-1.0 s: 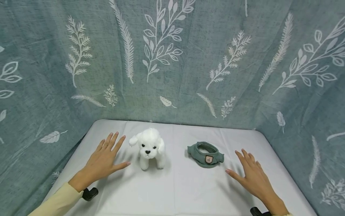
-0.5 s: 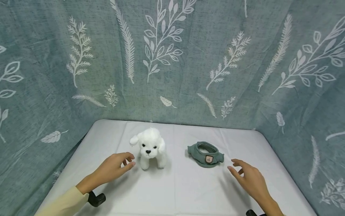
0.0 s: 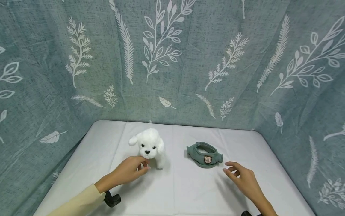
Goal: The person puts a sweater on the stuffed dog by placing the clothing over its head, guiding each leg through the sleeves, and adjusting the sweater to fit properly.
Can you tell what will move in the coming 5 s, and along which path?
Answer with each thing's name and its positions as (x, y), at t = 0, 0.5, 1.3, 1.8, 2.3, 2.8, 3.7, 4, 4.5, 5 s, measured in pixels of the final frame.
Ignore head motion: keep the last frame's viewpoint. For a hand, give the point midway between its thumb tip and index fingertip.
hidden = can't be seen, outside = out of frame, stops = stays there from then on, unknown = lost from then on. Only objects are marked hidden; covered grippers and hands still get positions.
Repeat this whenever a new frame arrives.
left hand: (155, 165) (170, 169) (192, 163) (197, 157) (202, 152) (203, 150) (204, 154) stops
right hand: (226, 164) (225, 163) (221, 159) (220, 157) (218, 154) (216, 151) (214, 156) stops

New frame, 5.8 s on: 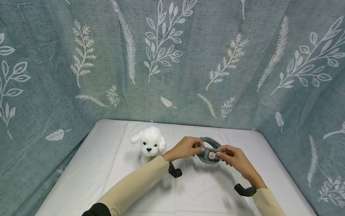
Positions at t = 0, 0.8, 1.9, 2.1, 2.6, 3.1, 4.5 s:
small green sweater with badge: (209, 151) (208, 144) (195, 136) (191, 135) (181, 133) (169, 130) (150, 138)
left hand: (207, 148) (205, 140) (193, 132) (189, 131) (178, 128) (167, 125) (148, 130)
right hand: (219, 150) (219, 143) (207, 135) (203, 134) (192, 132) (181, 129) (163, 131)

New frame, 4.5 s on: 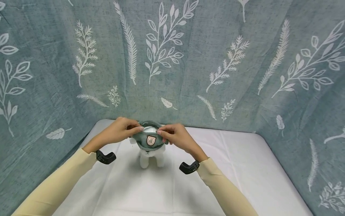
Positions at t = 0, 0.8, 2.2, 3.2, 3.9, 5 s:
small green sweater with badge: (149, 138) (150, 142) (151, 148) (152, 151) (153, 152) (153, 157)
left hand: (148, 130) (150, 132) (149, 135) (151, 139) (151, 140) (152, 144)
right hand: (162, 132) (162, 132) (165, 136) (165, 140) (168, 139) (166, 142)

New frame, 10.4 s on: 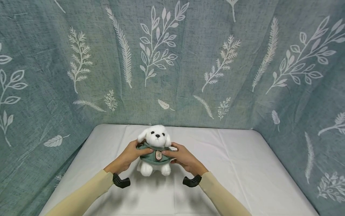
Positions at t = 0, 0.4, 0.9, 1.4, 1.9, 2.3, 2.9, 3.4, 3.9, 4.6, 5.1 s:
white stuffed dog: (155, 151) (156, 155) (156, 161) (157, 164) stops
small green sweater with badge: (155, 155) (156, 153) (157, 153) (158, 154) (158, 154) (158, 153) (163, 152) (163, 151) (165, 151) (163, 153) (166, 155)
left hand: (157, 143) (158, 146) (160, 149) (160, 150) (159, 151) (152, 145) (167, 163) (168, 159) (167, 159) (163, 152) (168, 156)
right hand: (167, 146) (167, 149) (167, 151) (169, 154) (169, 154) (176, 152) (174, 157) (174, 155) (177, 155) stops

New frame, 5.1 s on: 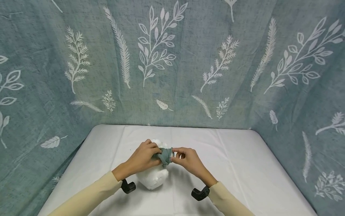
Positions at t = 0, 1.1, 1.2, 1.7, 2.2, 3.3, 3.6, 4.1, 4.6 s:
right hand: (175, 153) (174, 157) (173, 156) (176, 159) (173, 157) (174, 162) (175, 162) (177, 162) (180, 165)

